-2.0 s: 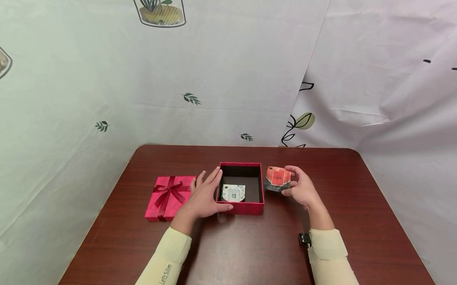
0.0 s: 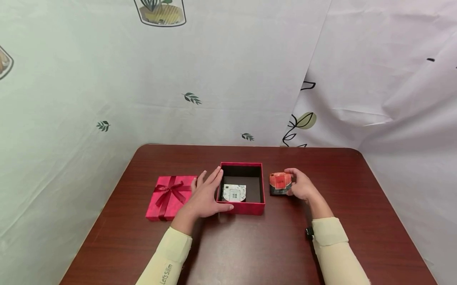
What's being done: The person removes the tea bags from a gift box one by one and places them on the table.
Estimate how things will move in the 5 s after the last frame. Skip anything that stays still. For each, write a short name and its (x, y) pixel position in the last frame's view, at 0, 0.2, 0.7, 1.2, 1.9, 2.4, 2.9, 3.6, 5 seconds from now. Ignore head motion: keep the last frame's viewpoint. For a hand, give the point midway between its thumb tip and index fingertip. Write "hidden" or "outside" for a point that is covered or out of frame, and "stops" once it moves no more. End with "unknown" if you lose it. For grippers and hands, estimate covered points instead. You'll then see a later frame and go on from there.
right hand: (285, 183) (285, 184) (287, 186) (287, 186) (287, 185) (288, 184) (287, 179) (281, 174) (250, 180)

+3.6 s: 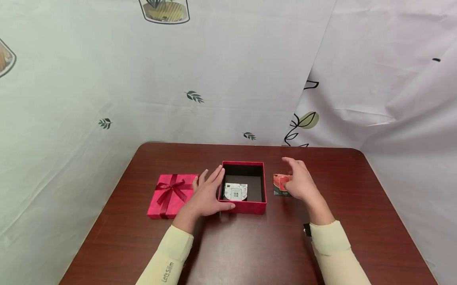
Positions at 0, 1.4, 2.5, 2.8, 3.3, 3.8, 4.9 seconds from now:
right hand: (283, 173) (252, 179) (237, 189) (235, 191) (234, 193) (233, 194) (229, 193)

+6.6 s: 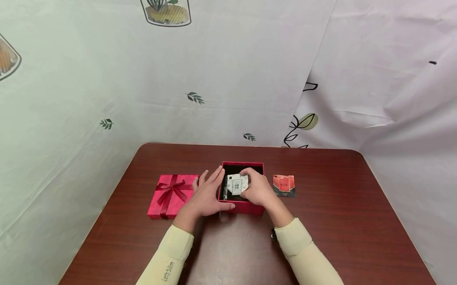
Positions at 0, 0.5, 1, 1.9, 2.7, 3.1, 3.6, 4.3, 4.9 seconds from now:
white tea bag: (237, 186) (241, 184) (244, 182) (251, 180) (262, 180) (267, 181) (273, 182) (281, 184) (290, 186)
right hand: (237, 186) (241, 184) (245, 183) (254, 183) (266, 183) (271, 185) (277, 186) (286, 188) (297, 190)

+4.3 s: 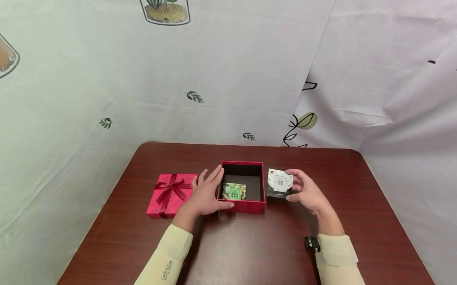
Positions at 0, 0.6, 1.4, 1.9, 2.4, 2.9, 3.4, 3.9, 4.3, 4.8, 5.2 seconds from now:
white tea bag: (280, 184) (290, 186) (301, 188) (307, 187) stops
right hand: (285, 188) (296, 189) (306, 190) (312, 190) (316, 189) (317, 188) (318, 188) (320, 189) (319, 189) (320, 184) (319, 179)

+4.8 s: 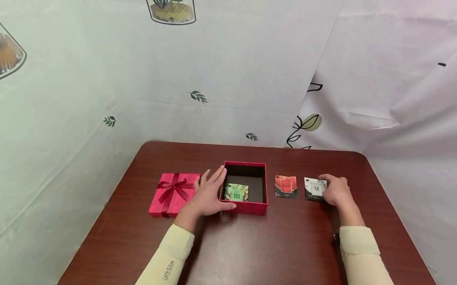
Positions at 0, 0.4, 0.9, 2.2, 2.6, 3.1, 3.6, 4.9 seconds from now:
right hand: (323, 187) (323, 181) (311, 175) (267, 177) (257, 182) (248, 188) (244, 190) (238, 191)

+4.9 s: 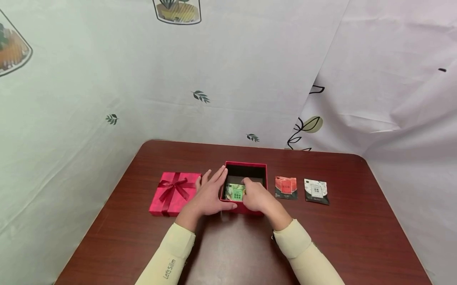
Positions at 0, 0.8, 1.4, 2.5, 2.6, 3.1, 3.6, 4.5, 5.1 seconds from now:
light green tea bag: (236, 192) (235, 192) (235, 193) (234, 192) (234, 192) (233, 191) (234, 188) (241, 182) (250, 179)
right hand: (239, 191) (236, 194) (238, 194) (235, 193) (234, 193) (234, 193) (233, 190) (242, 183) (253, 181)

